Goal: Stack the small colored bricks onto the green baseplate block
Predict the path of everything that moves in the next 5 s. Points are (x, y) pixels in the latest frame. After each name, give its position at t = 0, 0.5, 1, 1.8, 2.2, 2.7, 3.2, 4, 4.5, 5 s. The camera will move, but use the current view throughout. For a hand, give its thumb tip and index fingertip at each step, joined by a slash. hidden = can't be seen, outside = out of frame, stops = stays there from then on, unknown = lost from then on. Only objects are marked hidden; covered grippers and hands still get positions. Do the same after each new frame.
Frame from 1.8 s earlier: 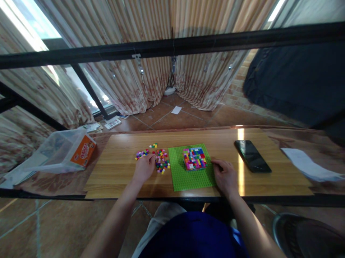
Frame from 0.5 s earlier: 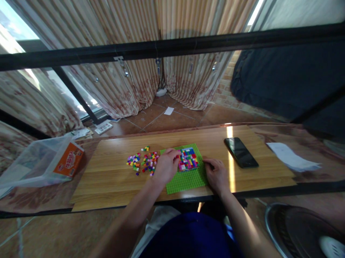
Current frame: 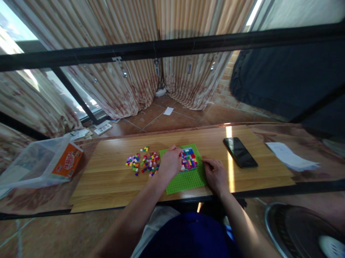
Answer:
left hand: (180, 157)/(183, 155) (177, 156)/(183, 153) (162, 162)/(167, 153) (174, 166)/(181, 155) (176, 166)/(181, 156) (143, 168)/(146, 161) (140, 165)/(143, 166) (143, 164)/(145, 162) (174, 157)/(176, 156) (176, 156)/(178, 158)

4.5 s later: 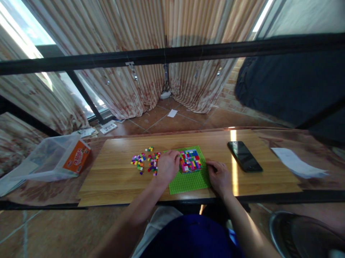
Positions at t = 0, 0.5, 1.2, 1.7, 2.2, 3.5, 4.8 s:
small colored brick: hidden hidden hidden (138, 168) (139, 168) (181, 159) hidden
left hand: (178, 157)/(180, 157) (180, 157)/(182, 159) (177, 164)/(181, 157) (136, 171)/(140, 166) (139, 170)/(141, 168) (181, 161)/(182, 160) (187, 164)/(188, 163)

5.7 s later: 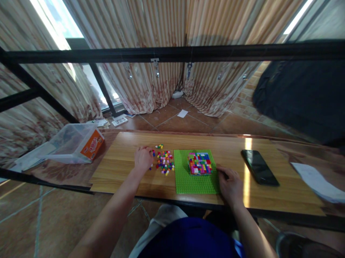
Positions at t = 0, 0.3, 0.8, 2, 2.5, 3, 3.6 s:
small green brick: hidden hidden hidden hidden (172, 159) (183, 163) (198, 162)
left hand: (152, 152)/(153, 152) (152, 153)/(153, 152) (157, 157)/(160, 157) (157, 156)/(160, 155) (173, 161)/(173, 160) (183, 166)/(184, 164) (201, 165)/(200, 164)

